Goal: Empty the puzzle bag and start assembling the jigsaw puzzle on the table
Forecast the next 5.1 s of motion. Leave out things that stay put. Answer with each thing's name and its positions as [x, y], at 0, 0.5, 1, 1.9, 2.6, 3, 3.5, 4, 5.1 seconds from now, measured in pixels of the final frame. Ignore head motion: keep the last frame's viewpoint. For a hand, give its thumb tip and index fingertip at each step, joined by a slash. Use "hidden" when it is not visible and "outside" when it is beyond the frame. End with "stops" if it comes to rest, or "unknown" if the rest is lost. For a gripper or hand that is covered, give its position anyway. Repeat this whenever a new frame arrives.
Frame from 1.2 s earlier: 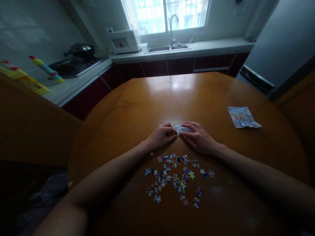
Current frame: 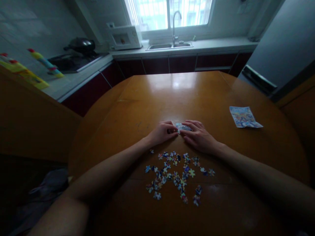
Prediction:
pale yellow-green puzzle piece: [192, 172] [192, 172] [192, 172] [192, 172] hidden hidden [188, 139] [185, 139] [182, 133]
left hand: [178, 134]/[179, 132] [178, 134]/[178, 133] [177, 134]/[179, 136] [174, 132]/[179, 134] [174, 130]/[178, 131] [174, 131]/[179, 132] [184, 144]/[187, 140] [184, 141]/[185, 138] [175, 132]/[181, 135]
right hand: [185, 138]/[179, 133] [184, 138]/[179, 133] [185, 138]/[178, 133] [195, 132]/[190, 133] [194, 171]/[191, 172] [193, 177]/[193, 180] [188, 142]/[192, 140] [186, 140]/[188, 138] [186, 133]/[184, 136]

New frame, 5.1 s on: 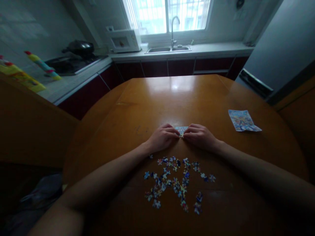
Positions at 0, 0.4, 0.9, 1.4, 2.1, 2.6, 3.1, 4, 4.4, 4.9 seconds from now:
right hand: [185, 137]/[183, 140] [184, 138]/[182, 140] [184, 139]/[181, 141] [189, 132]/[185, 132] [191, 130]/[186, 132] [189, 132]/[183, 131] [188, 133]/[182, 133] [188, 133]/[182, 134] [189, 132]/[182, 133] [191, 130]/[184, 130]

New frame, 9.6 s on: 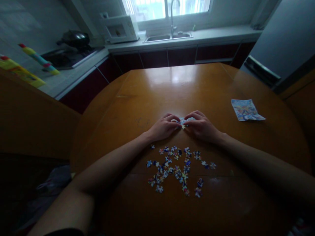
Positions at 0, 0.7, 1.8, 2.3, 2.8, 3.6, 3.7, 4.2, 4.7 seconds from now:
right hand: [189, 126]/[182, 127] [179, 174]/[183, 174] [191, 125]/[184, 124] [200, 114]/[197, 110] [198, 115]/[196, 112] stops

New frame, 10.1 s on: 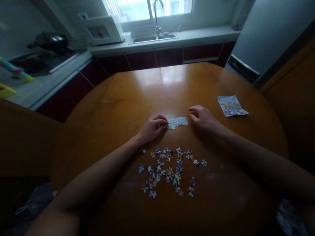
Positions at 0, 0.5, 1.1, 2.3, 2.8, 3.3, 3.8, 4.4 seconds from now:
right hand: [191, 115]/[187, 111] [193, 133]/[190, 136] [191, 146]/[188, 153] [194, 142]/[192, 144] stops

